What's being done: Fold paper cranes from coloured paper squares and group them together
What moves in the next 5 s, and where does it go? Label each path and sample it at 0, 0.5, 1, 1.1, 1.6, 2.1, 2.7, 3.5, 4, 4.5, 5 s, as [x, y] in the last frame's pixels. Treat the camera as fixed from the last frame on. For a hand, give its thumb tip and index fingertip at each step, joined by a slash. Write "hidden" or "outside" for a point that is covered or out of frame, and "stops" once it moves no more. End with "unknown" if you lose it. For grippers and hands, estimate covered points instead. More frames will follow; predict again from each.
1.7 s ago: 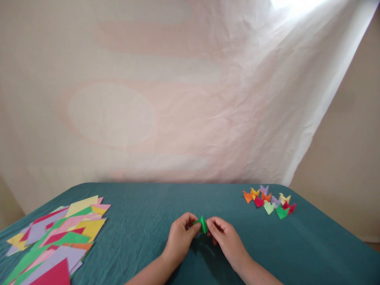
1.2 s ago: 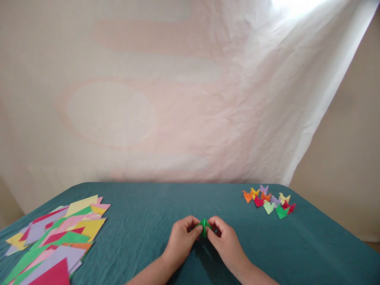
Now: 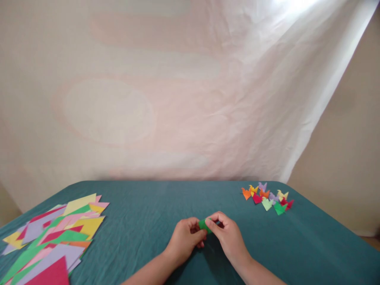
green folded origami paper: [204, 226] [206, 220] [204, 220] [204, 221] [204, 222] [200, 220] [198, 219] [201, 217] [203, 222] [201, 225] [204, 224]
left hand: [208, 231]/[204, 235] [201, 222]/[200, 228] [196, 217]/[195, 215] [197, 219]/[197, 216] [198, 221]/[196, 214] [197, 222]/[196, 215] [199, 221]/[195, 214] [197, 221]/[197, 209] [197, 226]/[202, 221] [195, 228]/[199, 228] [198, 224]/[194, 224]
right hand: [207, 220]/[208, 226] [213, 214]/[212, 222] [212, 216]/[211, 221] [211, 218]/[211, 223] [210, 217]/[210, 224] [213, 214]/[209, 219] [205, 225]/[203, 223] [209, 219]/[210, 224] [216, 225]/[204, 212] [208, 232]/[206, 231] [209, 220]/[212, 224]

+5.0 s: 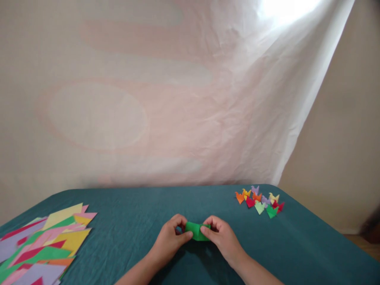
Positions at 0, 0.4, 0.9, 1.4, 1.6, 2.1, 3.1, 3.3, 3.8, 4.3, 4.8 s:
green folded origami paper: [197, 232] [197, 234] [196, 235] [196, 237] [195, 236] [197, 238] [194, 241] stops
left hand: [190, 233]/[187, 232] [192, 232]/[191, 229] [193, 230]/[193, 230] [193, 233]/[194, 228] [192, 234]/[194, 228] [192, 241]/[195, 235] [186, 242]/[192, 235] [186, 242]/[192, 235] [187, 243]/[193, 236] [186, 242]/[191, 233] [188, 235]/[191, 226]
right hand: [202, 228]/[205, 232] [204, 228]/[203, 223] [202, 233]/[201, 228] [200, 239]/[198, 230] [200, 239]/[197, 230] [199, 238]/[196, 232] [202, 240]/[195, 234] [202, 241]/[194, 235] [201, 237]/[195, 236] [199, 241]/[192, 239] [195, 241]/[193, 245]

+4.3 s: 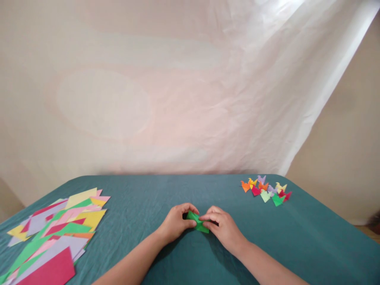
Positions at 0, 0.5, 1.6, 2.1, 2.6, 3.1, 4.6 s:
green folded origami paper: [199, 224] [198, 223] [202, 216] [199, 220] [200, 226] stops
left hand: [193, 224]/[197, 216] [194, 217]/[197, 210] [199, 216]/[199, 211] [199, 214]/[198, 212] [202, 218]/[200, 215] [202, 219]/[204, 221] [198, 219]/[201, 223]
right hand: [205, 223]/[198, 221] [201, 223]/[199, 226] [207, 215]/[204, 218] [207, 216]/[202, 214] [206, 217]/[202, 220] [207, 217]/[208, 221] [208, 223]/[204, 222]

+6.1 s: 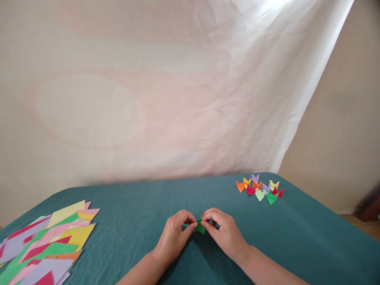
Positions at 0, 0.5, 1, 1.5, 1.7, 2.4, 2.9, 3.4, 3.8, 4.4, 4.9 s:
green folded origami paper: [201, 227] [200, 229] [201, 231] [196, 220] [195, 218] [197, 221] [197, 227] stops
left hand: [196, 224]/[197, 226] [197, 224]/[200, 227] [196, 224]/[198, 229] [191, 219]/[192, 223] [191, 218]/[191, 222] [193, 217]/[192, 221] [189, 225]/[193, 225] [193, 219]/[190, 215] [195, 225]/[194, 221] [193, 229]/[196, 224] [193, 229]/[197, 223]
right hand: [205, 222]/[204, 225] [203, 226]/[202, 222] [204, 225]/[204, 228] [209, 215]/[204, 218] [205, 221]/[203, 221] [204, 221]/[207, 228] [206, 227]/[202, 227] [204, 225]/[201, 221] [204, 226]/[202, 222] [204, 227]/[201, 222] [203, 231]/[200, 224]

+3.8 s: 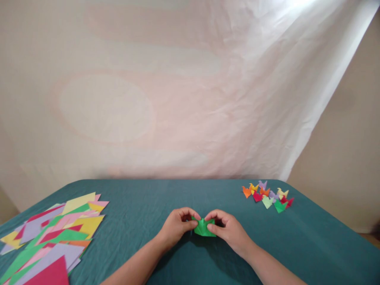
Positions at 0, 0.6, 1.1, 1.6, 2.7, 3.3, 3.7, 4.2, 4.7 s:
left hand: [200, 225]/[199, 221] [198, 229]/[201, 224] [198, 229]/[202, 223] [197, 228]/[201, 226] [200, 229]/[203, 221] [203, 226]/[206, 225] [202, 224]/[205, 227] [202, 225]/[205, 227] [199, 228]/[204, 231]
right hand: [209, 227]/[207, 223] [209, 228]/[206, 223] [208, 232]/[205, 224] [207, 234]/[205, 230] [208, 228]/[201, 227] [210, 223]/[208, 225] [208, 226]/[206, 230] stops

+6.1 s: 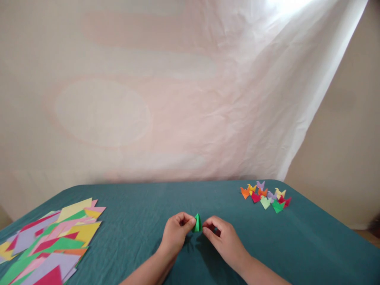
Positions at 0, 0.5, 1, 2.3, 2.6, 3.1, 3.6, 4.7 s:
green folded origami paper: [198, 223] [201, 226] [200, 221] [202, 233] stops
left hand: [197, 219]/[194, 225] [200, 225]/[198, 227] [193, 224]/[197, 213] [196, 229]/[198, 231] [194, 235]/[198, 229] [192, 233]/[198, 228] stops
right hand: [205, 228]/[205, 233] [207, 226]/[206, 231] [208, 224]/[213, 230] [209, 232]/[203, 231] [210, 233]/[204, 229] [210, 237]/[202, 229] [210, 233]/[203, 229] [210, 232]/[203, 228]

